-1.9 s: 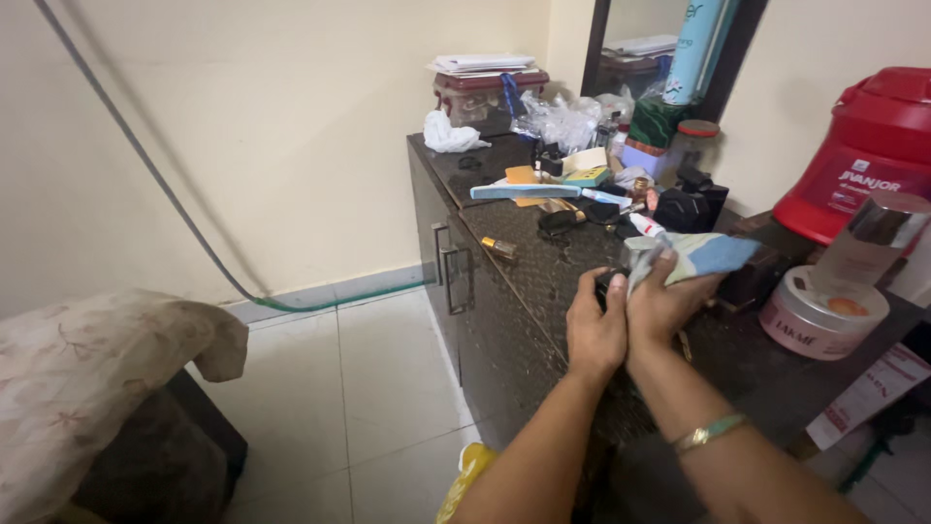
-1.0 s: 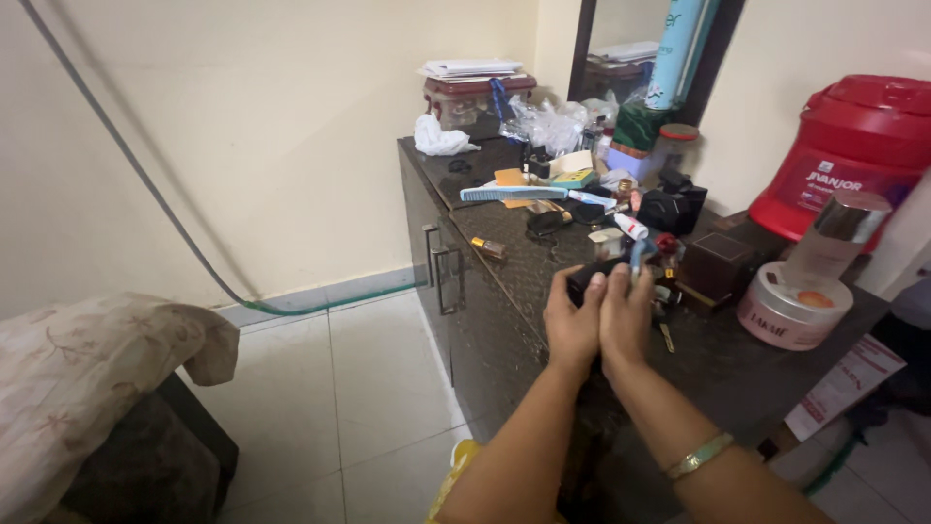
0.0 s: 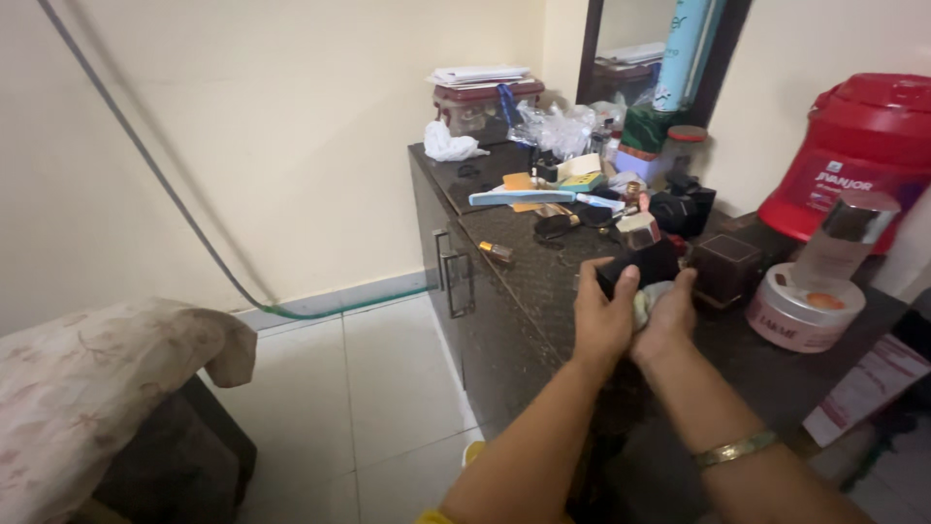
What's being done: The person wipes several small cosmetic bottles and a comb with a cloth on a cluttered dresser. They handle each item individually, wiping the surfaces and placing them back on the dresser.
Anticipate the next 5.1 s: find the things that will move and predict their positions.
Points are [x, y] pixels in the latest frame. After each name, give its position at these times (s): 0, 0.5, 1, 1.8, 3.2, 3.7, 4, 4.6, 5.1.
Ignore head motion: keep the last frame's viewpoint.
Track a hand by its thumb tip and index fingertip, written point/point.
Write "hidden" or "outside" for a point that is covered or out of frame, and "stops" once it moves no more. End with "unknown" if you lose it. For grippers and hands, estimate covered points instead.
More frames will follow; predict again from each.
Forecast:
blue and pale green cloth: [649, 301] [638, 315] [666, 299] [631, 285] [570, 289] [639, 284] [612, 302] [625, 266] [750, 319]
black perfume bottle with silver cap: [637, 266] [632, 270] [616, 278] [606, 298] [597, 281] [608, 288] [600, 279] [594, 290] [706, 311]
left hand: [630, 271]/[611, 264] [631, 275]/[609, 256] [608, 269]/[591, 266] [609, 287]/[600, 282] [586, 283]/[575, 274] [618, 294]/[594, 270] [602, 278]/[591, 271] [574, 276]/[575, 269] [672, 279]/[672, 267]
right hand: [690, 270]/[636, 257] [686, 274]/[603, 272] [704, 264]/[678, 266] [603, 240]/[617, 250] [597, 346]/[588, 298] [651, 276]/[658, 273] [603, 315]/[614, 284] [624, 268]/[638, 261] [699, 315]/[766, 286]

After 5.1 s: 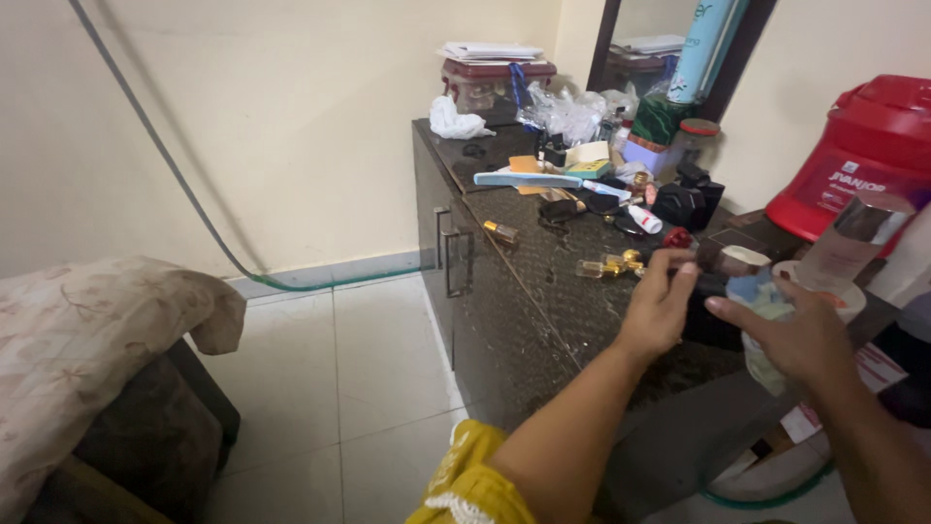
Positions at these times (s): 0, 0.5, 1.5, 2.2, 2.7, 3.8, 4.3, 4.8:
blue and pale green cloth: [759, 313] [779, 322] [733, 281] [651, 207] hidden [675, 240] [649, 249] [637, 260]
black perfume bottle with silver cap: [717, 303] [736, 313] [709, 272] stops
small white dropper bottle: [644, 220] [644, 220] [644, 220] hidden hidden [647, 259] [626, 273] [632, 269]
left hand: [691, 267]/[690, 256] [686, 321]/[676, 288] [630, 299]/[626, 267] [615, 291]/[614, 251] [612, 294]/[613, 257] [634, 266]/[640, 269] stops
right hand: [710, 306]/[777, 282] [739, 317]/[794, 321] [696, 287]/[792, 270] [644, 206]/[651, 189] [635, 219]/[646, 197] [670, 219]/[697, 214] [661, 219]/[644, 228] [660, 229]/[640, 238]

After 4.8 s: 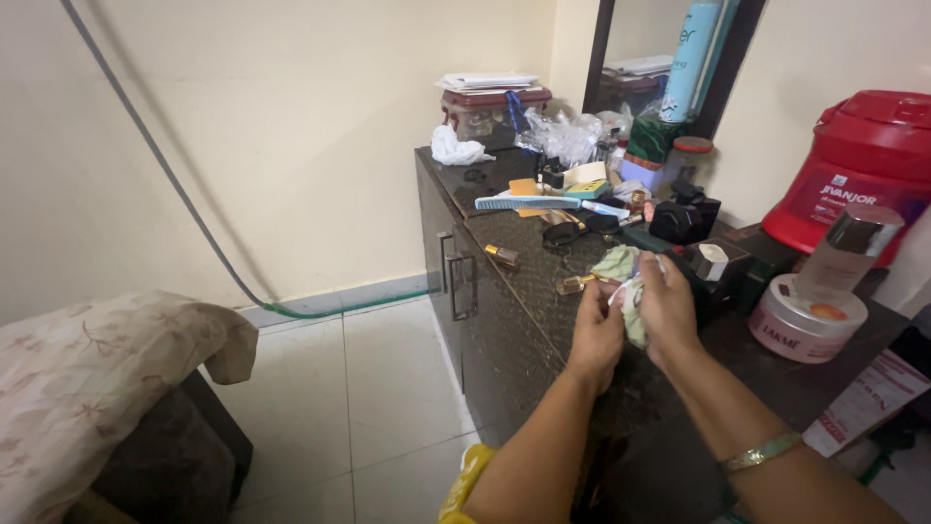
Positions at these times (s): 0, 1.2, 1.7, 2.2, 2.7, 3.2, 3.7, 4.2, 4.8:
blue and pale green cloth: [627, 284] [642, 285] [646, 263] [627, 268] [637, 282] [625, 347] [623, 357] [644, 290] hidden
small white dropper bottle: [623, 293] [638, 298] [632, 286] [635, 289] [620, 297] [622, 300] [616, 289] [615, 289] [603, 292]
left hand: [623, 292]/[625, 293] [617, 291]/[627, 294] [615, 299]/[620, 288] [623, 288]/[628, 312] [597, 284]/[604, 284] [618, 290]/[608, 285] [626, 294]/[608, 286] [619, 292]/[607, 288] [604, 292]/[600, 280]
right hand: [647, 253]/[629, 262] [673, 282]/[653, 282] [637, 281]/[657, 257] [638, 283]/[638, 274] [668, 280]/[653, 274] [661, 284]/[633, 310] [649, 275]/[628, 296] [667, 280]/[665, 277] [632, 281]/[633, 292]

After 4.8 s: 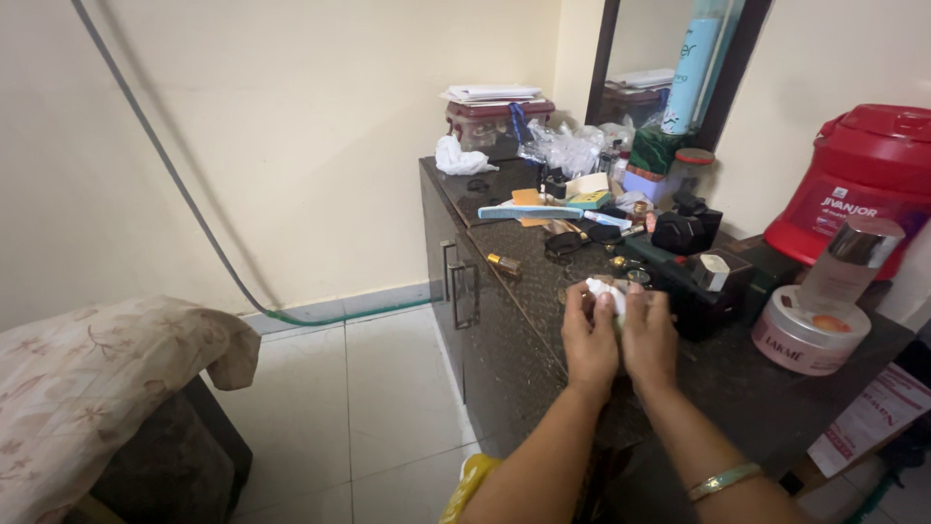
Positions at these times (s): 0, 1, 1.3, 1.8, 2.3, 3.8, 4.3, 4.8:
blue and pale green cloth: hidden [657, 279] [625, 269] [628, 275] [631, 284] stops
small white dropper bottle: [608, 297] [630, 287] [611, 299] [620, 271] [625, 282] [617, 286] [614, 281] [633, 294]
left hand: [608, 297]/[605, 285] [614, 298]/[615, 272] [617, 299]/[606, 286] [621, 313]/[616, 292] [618, 304]/[614, 286] [628, 291]/[621, 276] [621, 289]/[612, 274] [631, 298]/[624, 274]
right hand: [637, 285]/[638, 297] [671, 264]/[690, 261] [630, 260]/[639, 257] [620, 267]/[628, 253] [623, 268]/[625, 264] [645, 282]/[625, 293] [637, 281]/[628, 291] [639, 284]/[640, 280]

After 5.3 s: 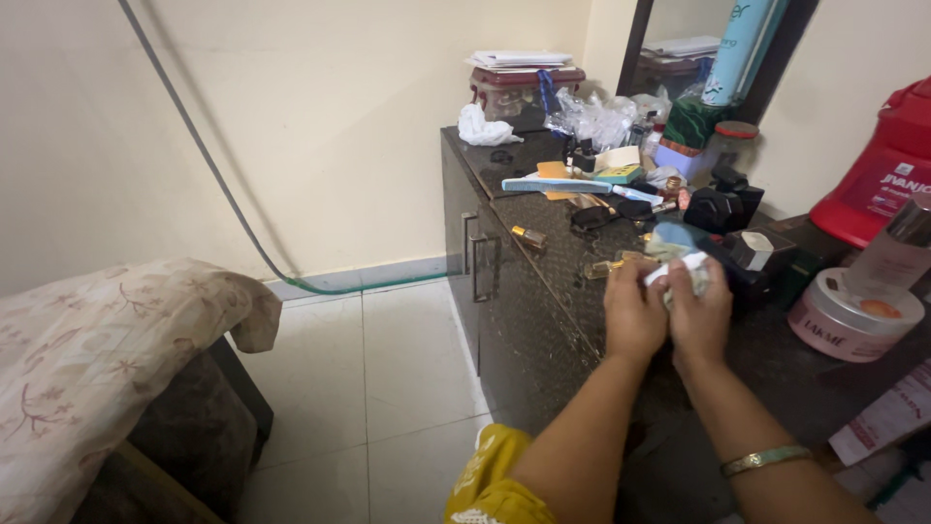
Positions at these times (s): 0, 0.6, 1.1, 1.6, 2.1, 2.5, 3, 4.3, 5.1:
blue and pale green cloth: [678, 259] [706, 286] [766, 306] [782, 322] [787, 330] [764, 332] [739, 330] [695, 179] [623, 219]
small white dropper bottle: [673, 269] [712, 266] [766, 293] [772, 308] [773, 307] [744, 309] [716, 308] [691, 294] [691, 294]
left hand: [660, 279]/[650, 268] [663, 284]/[668, 269] [689, 326]/[695, 310] [665, 317]/[662, 278] [645, 293]/[650, 269] [658, 300]/[669, 282] [669, 306]/[676, 284] [653, 275]/[662, 253] [646, 268]/[659, 255]
right hand: [678, 264]/[682, 260] [693, 272]/[721, 270] [742, 308]/[787, 289] [738, 316]/[812, 301] [750, 313]/[802, 310] [723, 327]/[771, 313] [699, 326]/[737, 311] [671, 161]/[682, 141] [603, 222]/[588, 188]

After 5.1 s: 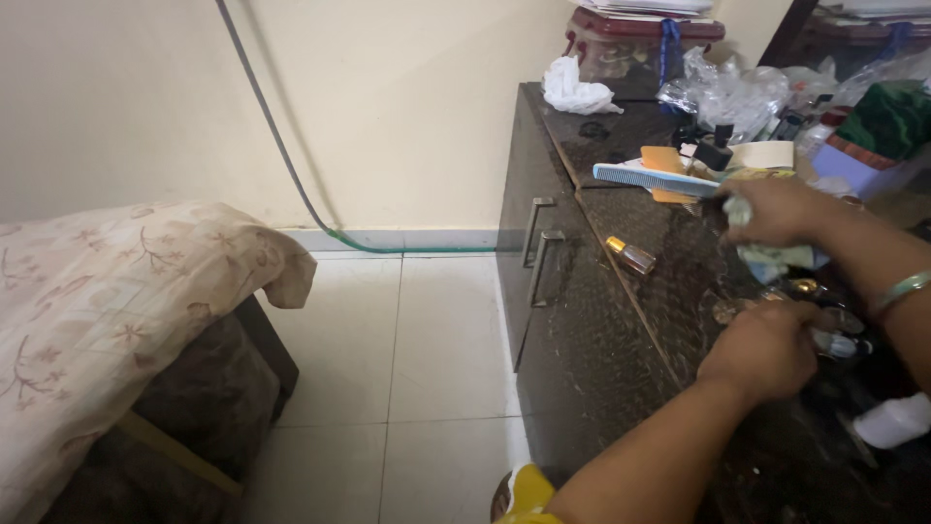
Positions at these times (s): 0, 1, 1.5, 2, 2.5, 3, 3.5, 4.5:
blue and pale green cloth: [759, 245] [750, 225] [748, 224] [895, 274] outside [758, 291] [712, 301] [916, 238]
light blue comb: [662, 180] [668, 183] [688, 182] [774, 263] [816, 285] [884, 276] [837, 254] [872, 326]
left hand: [804, 335]/[828, 321] [760, 314]/[788, 308] [767, 309]/[786, 318] [672, 266]/[747, 274] [719, 302]/[715, 287] [733, 309]/[764, 308] [718, 314]/[741, 300] [755, 321]/[785, 319]
right hand: [729, 243]/[716, 194] [713, 206]/[712, 169] [724, 210]/[729, 198] [886, 271]/[865, 254] outside [778, 308]/[767, 269] [726, 329]/[702, 295] [912, 246]/[885, 229]

